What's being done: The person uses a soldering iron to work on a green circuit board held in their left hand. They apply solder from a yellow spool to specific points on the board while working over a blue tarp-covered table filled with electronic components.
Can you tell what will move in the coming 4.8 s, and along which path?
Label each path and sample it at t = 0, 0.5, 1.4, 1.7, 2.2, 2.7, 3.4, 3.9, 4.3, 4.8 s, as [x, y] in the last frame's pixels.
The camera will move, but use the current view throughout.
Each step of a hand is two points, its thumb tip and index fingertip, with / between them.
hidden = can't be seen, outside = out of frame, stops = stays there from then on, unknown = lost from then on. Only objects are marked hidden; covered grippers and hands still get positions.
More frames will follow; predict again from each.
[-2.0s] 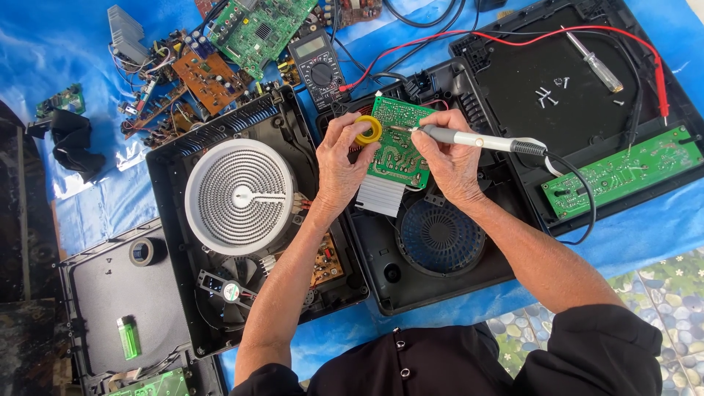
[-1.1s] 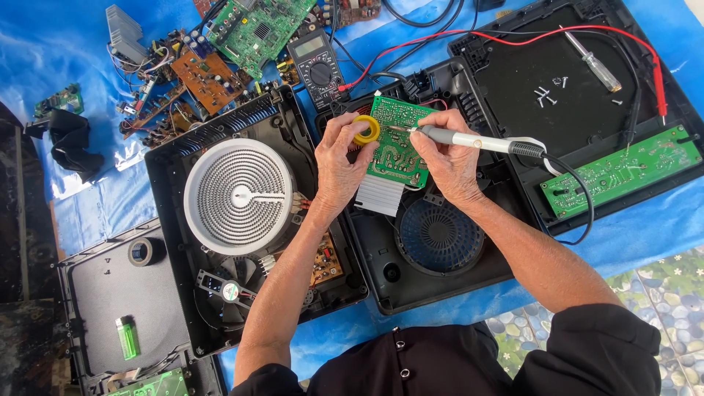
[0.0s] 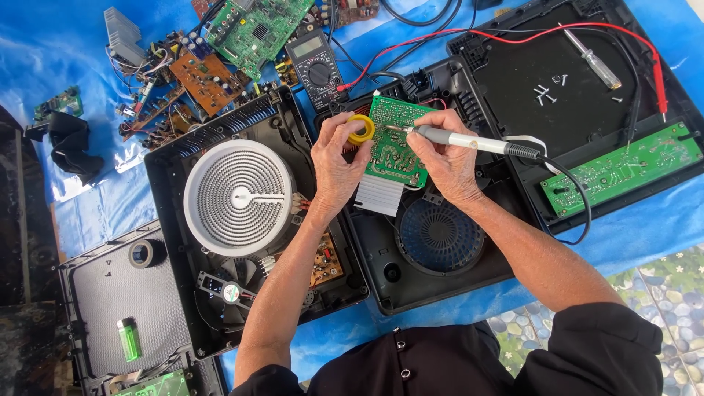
yellow solder spool: [360, 129] [362, 128] [364, 129] [363, 128] [366, 126] [363, 125] [364, 124] [362, 121] [369, 117] [369, 119]
left hand: [371, 138]/[363, 122] [373, 137]/[366, 122] [374, 138]/[367, 122] [369, 140]/[366, 120] [370, 137]/[365, 118] [368, 137]/[363, 118] [368, 136]/[361, 117] [366, 133]/[362, 115] [373, 131]/[372, 111] [369, 132]/[371, 109]

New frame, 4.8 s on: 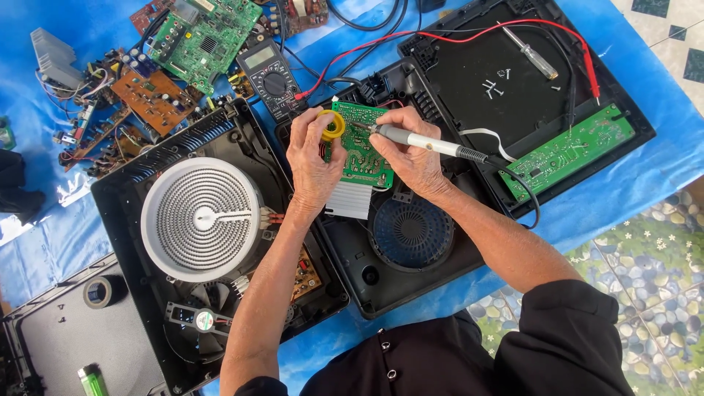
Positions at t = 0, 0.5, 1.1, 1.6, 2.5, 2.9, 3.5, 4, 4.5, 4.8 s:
white and grey soldering iron: [419, 141] [418, 144] [417, 157] [407, 166] [402, 168] stops
right hand: [370, 135]/[378, 123] [370, 137]/[377, 128] [370, 143]/[378, 133] [370, 150]/[375, 137] [371, 151]/[373, 137] [372, 153]/[373, 138] [370, 154]/[371, 139] stops

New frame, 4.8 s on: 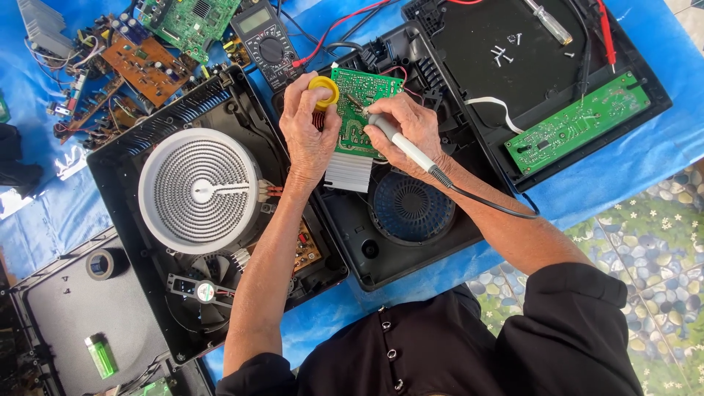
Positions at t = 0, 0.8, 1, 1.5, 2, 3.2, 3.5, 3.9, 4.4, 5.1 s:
white and grey soldering iron: [400, 141] [399, 142] [399, 142] [398, 142] [397, 141] [412, 131] [408, 135] [401, 137] [398, 141] [396, 141]
left hand: [326, 105]/[328, 95] [327, 106]/[326, 96] [327, 106]/[325, 96] [327, 106]/[325, 95] [326, 104]/[324, 93] [327, 100]/[327, 91] [338, 98]/[338, 87] stops
right hand: [368, 127]/[373, 111] [370, 124]/[369, 108] [368, 126]/[367, 109] [369, 126]/[368, 109] [368, 128]/[367, 110] [381, 112]/[383, 95] [378, 116]/[380, 101] [373, 117]/[373, 102] [370, 121]/[369, 103] [371, 123]/[368, 106]

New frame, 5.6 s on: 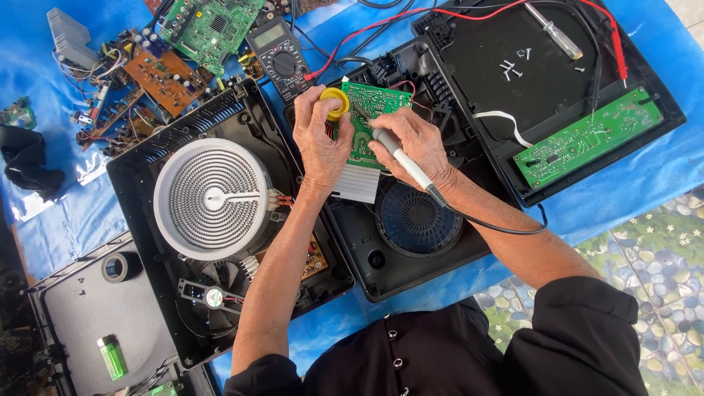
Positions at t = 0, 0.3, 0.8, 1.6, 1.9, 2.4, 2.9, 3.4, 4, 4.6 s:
white and grey soldering iron: [400, 156] [401, 156] [401, 156] [399, 154] [399, 154] [453, 135] [455, 177] [459, 194] stops
yellow solder spool: [333, 102] [332, 103] [329, 103] [331, 103] [331, 103] [322, 107] [346, 163] [361, 186] [364, 193] [382, 206]
left hand: [344, 113]/[338, 105] [342, 113]/[337, 106] [341, 113]/[335, 106] [340, 115]/[336, 108] [340, 115]/[335, 108] [331, 114]/[329, 108] [336, 170]/[344, 158] [344, 186]/[360, 186] [362, 205]/[362, 198] [377, 215]/[385, 216]
right hand: [373, 136]/[375, 119] [373, 138]/[372, 119] [370, 137]/[372, 115] [368, 138]/[372, 119] [368, 138]/[371, 120] [410, 111]/[407, 105] [399, 157]/[389, 151] [387, 181]/[383, 171] [390, 175]/[390, 181] [396, 179]/[393, 187]

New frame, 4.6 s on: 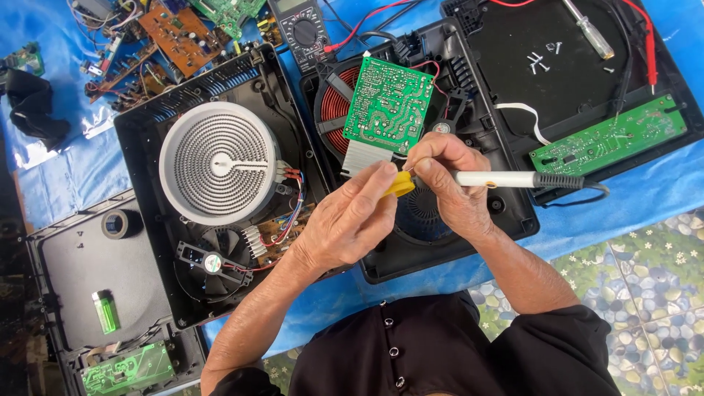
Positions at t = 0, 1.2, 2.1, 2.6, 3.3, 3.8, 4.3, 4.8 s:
white and grey soldering iron: [480, 178] [458, 165] [426, 187] [422, 190] [420, 193] [417, 196] [407, 204] [405, 207]
yellow solder spool: [398, 185] [350, 129] [354, 132] [356, 133] [356, 132] [355, 132] [358, 134] [357, 138]
left hand: [392, 194]/[401, 195] [357, 142]/[354, 127] [360, 145]/[358, 134] [361, 146]/[358, 136] [361, 144]/[359, 133] [359, 144]/[358, 134] [359, 146]/[360, 136] [361, 149]/[359, 139]
right hand: [416, 160]/[410, 168] [425, 150]/[428, 138] [403, 176]/[401, 162] [398, 181]/[397, 167] [398, 182]/[395, 169] [397, 185]/[393, 172] [387, 189]/[384, 177] [383, 193]/[380, 181]

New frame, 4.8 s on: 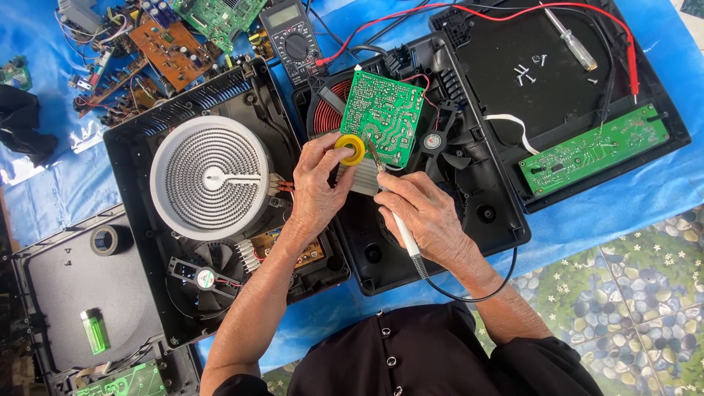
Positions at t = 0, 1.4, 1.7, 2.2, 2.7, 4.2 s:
white and grey soldering iron: [398, 218] [404, 217] [415, 215] [407, 213] stops
right hand: [375, 205]/[373, 193] [384, 201]/[380, 196] [395, 197]/[389, 190] [381, 201]/[382, 185] [379, 204]/[380, 185] [379, 204]/[376, 191]

